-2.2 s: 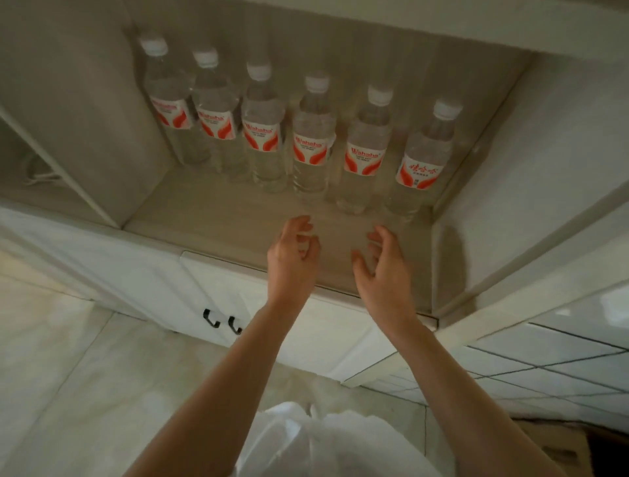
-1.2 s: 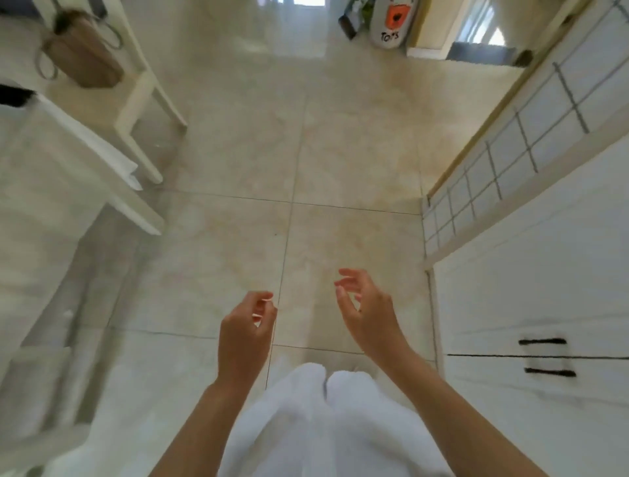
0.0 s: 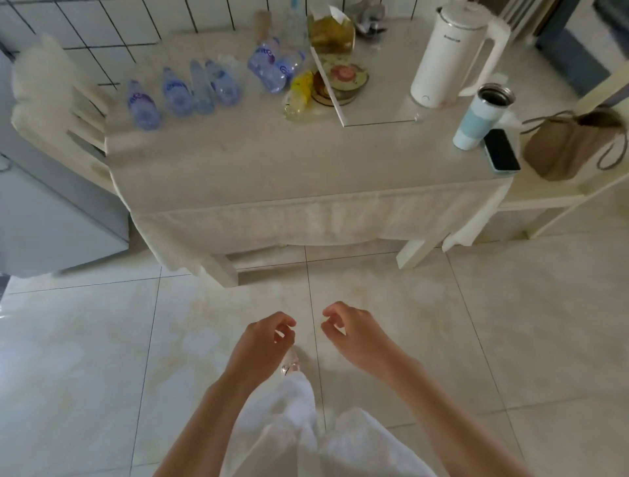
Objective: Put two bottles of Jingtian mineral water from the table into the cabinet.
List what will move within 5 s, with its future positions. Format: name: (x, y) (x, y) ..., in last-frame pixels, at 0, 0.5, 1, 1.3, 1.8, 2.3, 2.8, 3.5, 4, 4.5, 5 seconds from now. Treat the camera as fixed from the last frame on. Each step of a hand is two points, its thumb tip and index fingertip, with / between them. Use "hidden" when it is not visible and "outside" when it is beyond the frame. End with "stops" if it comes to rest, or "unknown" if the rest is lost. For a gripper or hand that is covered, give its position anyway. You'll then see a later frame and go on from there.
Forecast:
Ganten water bottle with blue label: (143, 107) (143, 107) (143, 107) (143, 107) (143, 104) (153, 114) (153, 112) (167, 124) (235, 150) (344, 217) (437, 293)
Ganten water bottle with blue label: (177, 93) (177, 93) (177, 93) (177, 93) (177, 93) (175, 92) (174, 96) (203, 122) (270, 163) (363, 258) (414, 367)
left hand: (289, 331)/(297, 328) (228, 206)/(234, 202) (197, 139)/(199, 135) (164, 112)/(164, 112) (140, 96)/(126, 102) (160, 104)/(139, 112) (160, 104)/(141, 109) (171, 119)/(159, 116) (234, 160)/(225, 133) (331, 234)/(348, 197) (407, 298)/(449, 286)
right hand: (322, 321)/(322, 312) (255, 192)/(257, 191) (229, 109)/(231, 113) (196, 81)/(199, 86) (166, 68)/(179, 74) (164, 85)/(182, 79) (158, 95)/(177, 89) (181, 117)/(202, 114) (240, 155)/(274, 156) (336, 236)/(366, 254) (404, 327)/(420, 372)

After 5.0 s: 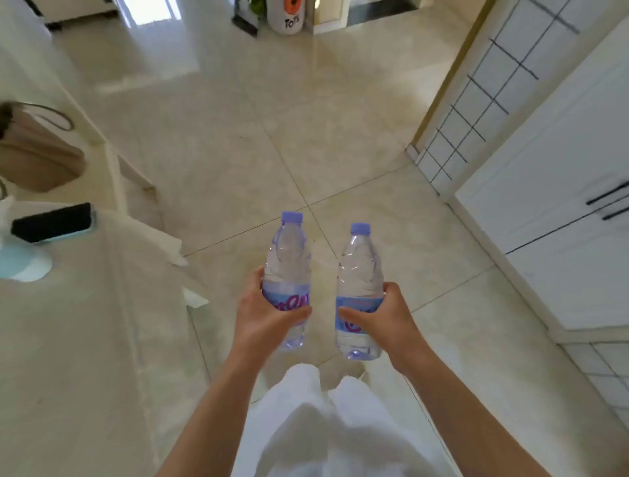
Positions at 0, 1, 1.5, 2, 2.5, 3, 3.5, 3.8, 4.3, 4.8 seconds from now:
Ganten water bottle with blue label: (287, 282) (604, 207) outside outside outside outside outside outside outside outside
Ganten water bottle with blue label: (360, 292) outside outside outside outside outside outside outside stops
left hand: (310, 314)/(284, 275) (597, 245)/(580, 205) outside outside outside outside outside outside outside outside
right hand: (338, 311)/(366, 288) (619, 244)/outside outside outside outside outside outside outside outside outside

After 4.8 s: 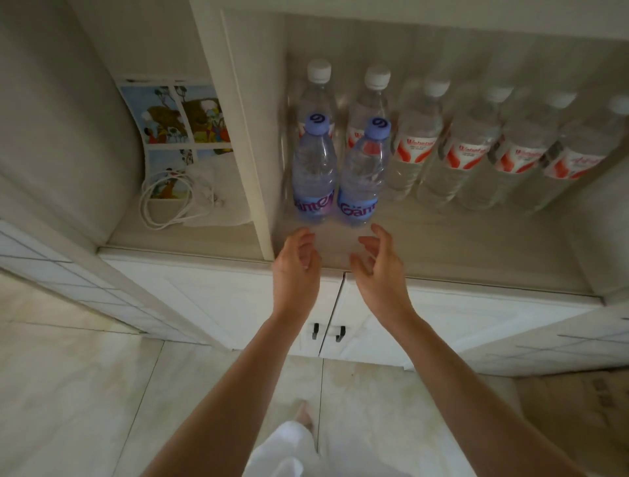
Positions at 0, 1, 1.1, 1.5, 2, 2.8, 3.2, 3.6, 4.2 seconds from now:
left hand: (311, 252)/(308, 230) outside outside unknown
right hand: (351, 254)/(371, 225) outside outside outside unknown

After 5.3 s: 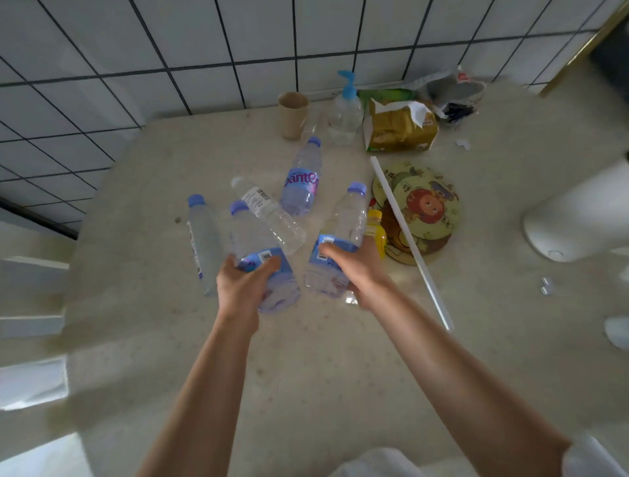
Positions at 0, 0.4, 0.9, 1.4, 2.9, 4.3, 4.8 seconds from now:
Ganten water bottle with colorful label: (261, 258) (270, 355) outside outside hidden hidden hidden
Ganten water bottle with blue label: (338, 241) (358, 349) outside outside hidden hidden hidden
left hand: (274, 261)/(260, 262) (289, 379)/(271, 344) outside/(347, 450) outside unknown
right hand: (321, 250)/(330, 239) (331, 371)/(360, 330) outside outside unknown

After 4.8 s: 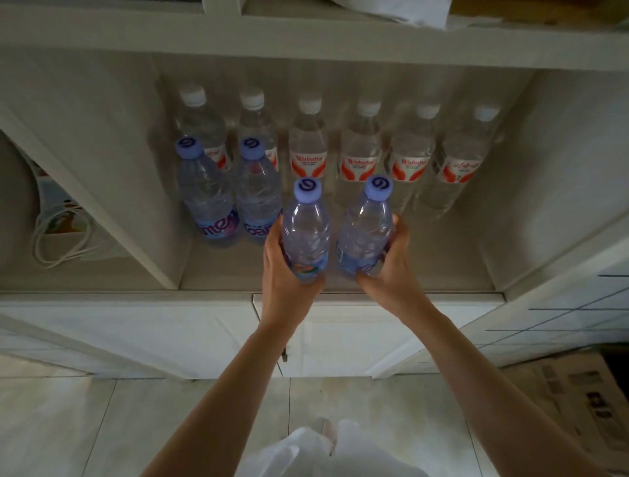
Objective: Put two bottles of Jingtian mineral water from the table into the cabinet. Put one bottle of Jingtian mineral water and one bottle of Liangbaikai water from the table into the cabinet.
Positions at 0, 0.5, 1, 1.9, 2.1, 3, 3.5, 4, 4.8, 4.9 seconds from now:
Ganten water bottle with colorful label: (307, 232) (315, 219) (314, 196) (313, 194) (313, 194) hidden hidden hidden hidden hidden
Ganten water bottle with blue label: (366, 229) (366, 222) (363, 199) (363, 197) (363, 197) hidden hidden hidden hidden hidden
left hand: (328, 270)/(283, 217) (339, 256)/(297, 219) (336, 227)/(289, 206) (297, 309)/(291, 284) (287, 362)/(280, 342) outside unknown
right hand: (344, 266)/(378, 214) (340, 262)/(371, 228) (338, 237)/(375, 204) (342, 305)/(349, 279) (325, 353)/(324, 326) outside unknown

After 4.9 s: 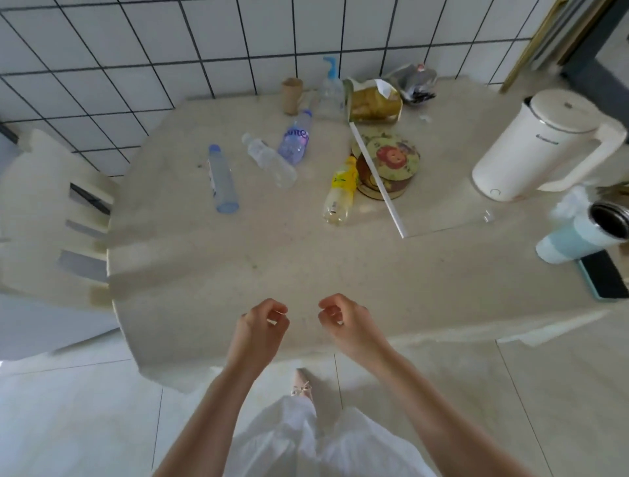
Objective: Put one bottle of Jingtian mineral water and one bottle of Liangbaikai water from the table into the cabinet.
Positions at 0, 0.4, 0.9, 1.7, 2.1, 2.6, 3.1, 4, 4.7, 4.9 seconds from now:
slim clear water bottle with blue cap: (222, 180) (222, 180) (222, 180) (225, 185) (238, 212) (246, 259) (313, 336) outside hidden hidden
Liangbaikai water bottle with white label: (270, 160) (270, 160) (270, 160) (262, 156) (276, 192) (296, 262) (369, 386) outside hidden hidden
left hand: (282, 321)/(288, 315) (251, 225)/(255, 220) (230, 179)/(211, 168) (240, 187)/(214, 180) (253, 211)/(229, 206) (260, 262)/(242, 254) (328, 366)/(314, 324) outside unknown
right hand: (321, 312)/(319, 305) (292, 224)/(291, 221) (280, 151)/(284, 153) (273, 167)/(268, 139) (275, 204)/(281, 179) (279, 274)/(298, 255) (342, 403)/(373, 382) outside unknown

